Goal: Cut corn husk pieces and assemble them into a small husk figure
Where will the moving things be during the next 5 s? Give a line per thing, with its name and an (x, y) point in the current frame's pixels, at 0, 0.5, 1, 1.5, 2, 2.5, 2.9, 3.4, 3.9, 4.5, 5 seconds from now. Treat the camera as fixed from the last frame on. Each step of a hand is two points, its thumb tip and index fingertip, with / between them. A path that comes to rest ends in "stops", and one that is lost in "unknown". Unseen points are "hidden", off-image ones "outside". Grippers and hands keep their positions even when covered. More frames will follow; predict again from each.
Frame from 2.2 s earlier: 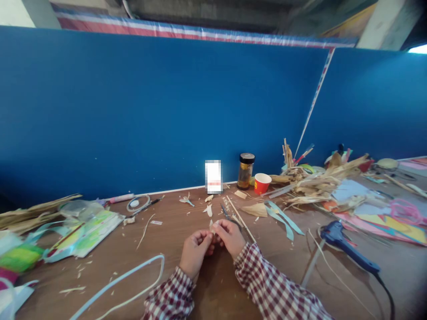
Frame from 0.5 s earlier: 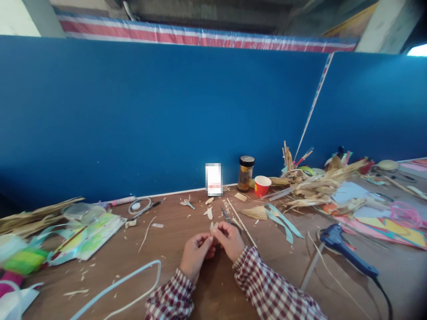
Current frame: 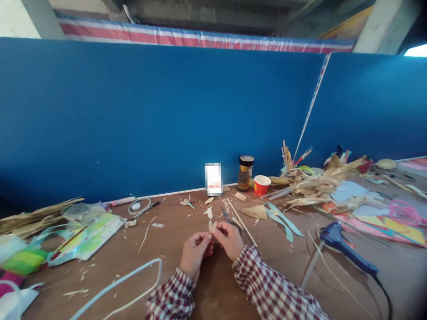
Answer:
right hand: (212, 229)/(213, 234) (211, 229)/(213, 235) (212, 230)/(214, 236) (213, 229)/(215, 236) (212, 230)/(214, 236) (212, 230)/(214, 236) (212, 230)/(214, 236) (212, 229)/(213, 235) (213, 230)/(213, 235) (218, 227)/(216, 230) (222, 226)/(219, 228)

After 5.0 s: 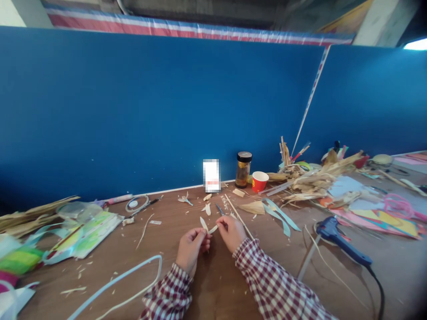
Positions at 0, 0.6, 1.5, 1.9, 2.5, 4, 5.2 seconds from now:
small leaf-shaped corn husk piece: (213, 229) (213, 229) (212, 215) (213, 215) (215, 213) hidden hidden
black-handled scissors: (222, 213) (222, 213) (222, 213) (222, 213) (225, 224) (218, 217) (218, 217)
right hand: (220, 223)/(217, 224) (218, 221)/(214, 220) (222, 221)/(213, 215) (212, 225)/(210, 215) (227, 221)/(229, 218) (211, 231)/(210, 230) (213, 233)/(212, 237)

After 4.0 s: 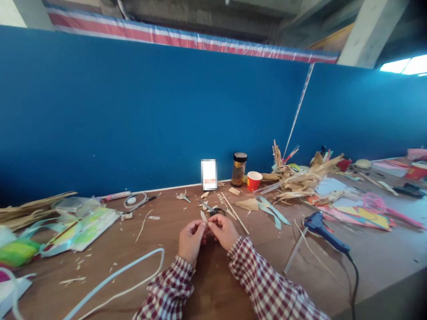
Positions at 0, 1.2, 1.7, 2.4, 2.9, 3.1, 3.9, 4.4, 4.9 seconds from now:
small corn husk figure on a thin stem: (204, 218) (206, 220) (206, 220) (207, 222) (207, 221) (208, 221) (209, 222) (209, 222) (212, 222)
blue hot glue gun: (320, 228) (320, 228) (320, 228) (320, 228) (320, 228) (321, 227) (332, 218) (331, 219) (316, 215)
long thin corn husk strip: (312, 252) (312, 252) (312, 252) (295, 208) (285, 201) (282, 199) stops
left hand: (207, 222)/(207, 224) (209, 224)/(206, 226) (210, 225)/(207, 226) (209, 225)/(207, 227) (210, 225)/(208, 227) (212, 225)/(209, 227) stops
right hand: (208, 223)/(207, 223) (210, 226)/(209, 229) (285, 249)/(281, 244) (293, 202)/(290, 205) (312, 217)/(311, 220) (328, 237)/(333, 235) (339, 233)/(341, 231) (341, 234)/(345, 234) (329, 235)/(330, 233)

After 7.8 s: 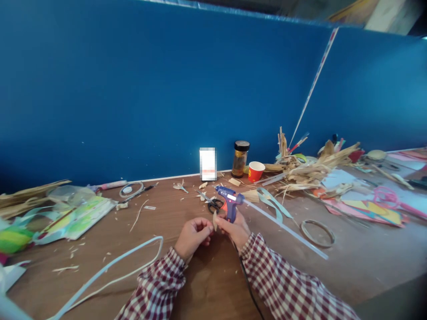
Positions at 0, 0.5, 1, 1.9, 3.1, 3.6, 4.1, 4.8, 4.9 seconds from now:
small corn husk figure on a thin stem: (215, 221) (214, 222) (213, 222) (198, 212) (192, 210) stops
blue hot glue gun: (230, 198) (229, 199) (228, 199) (231, 198) (218, 222) stops
left hand: (215, 226)/(212, 230) (214, 226)/(212, 230) (212, 223)/(211, 223) (198, 214)/(197, 215) (193, 211)/(192, 215) stops
right hand: (216, 218)/(220, 216) (215, 219)/(220, 217) (214, 220)/(218, 218) (226, 208)/(226, 208) (223, 230)/(216, 233) (223, 231)/(217, 236) (222, 231)/(218, 238) stops

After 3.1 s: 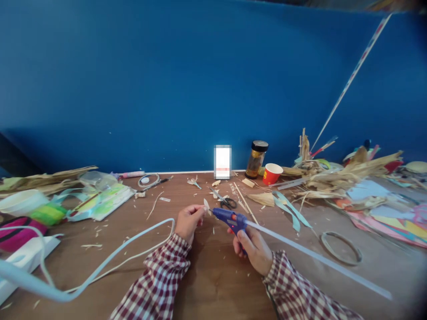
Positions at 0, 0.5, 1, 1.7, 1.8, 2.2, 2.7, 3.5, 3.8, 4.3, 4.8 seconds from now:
blue hot glue gun: (233, 221) (232, 221) (232, 221) (231, 221) (231, 221) (231, 221) (233, 221) (341, 234) (345, 242) (355, 248) (354, 247)
right hand: (239, 230)/(230, 232) (238, 231)/(231, 235) (238, 231)/(232, 238) (237, 232)/(233, 240) (237, 231)/(233, 239) (237, 232)/(233, 239) (238, 233)/(234, 239) (347, 248)/(348, 243) (353, 255)/(356, 249) (379, 272)/(379, 256) (258, 220)/(255, 216)

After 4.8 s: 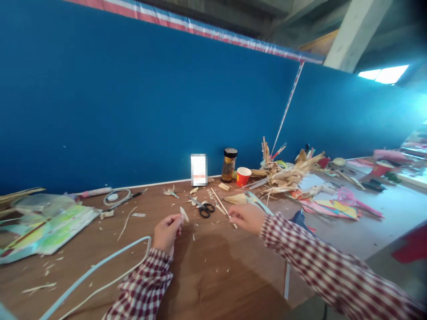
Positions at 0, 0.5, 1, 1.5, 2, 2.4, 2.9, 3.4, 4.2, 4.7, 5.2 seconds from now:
small leaf-shaped corn husk piece: hidden hidden hidden (201, 199) (195, 218) (196, 223) (197, 226) (197, 224) stops
left hand: (185, 214)/(183, 218) (183, 214)/(182, 217) (182, 214)/(182, 217) (182, 214)/(182, 216) (183, 214)/(182, 216) (187, 215)/(185, 217) (188, 215)/(185, 217) (191, 218)/(188, 220) (191, 218)/(190, 220) stops
right hand: (232, 219)/(229, 216) (220, 210)/(221, 211) (204, 200)/(205, 201) (205, 195)/(207, 197) (200, 215)/(197, 214) (201, 221)/(198, 219) (199, 225)/(199, 219) (199, 219)/(199, 216) stops

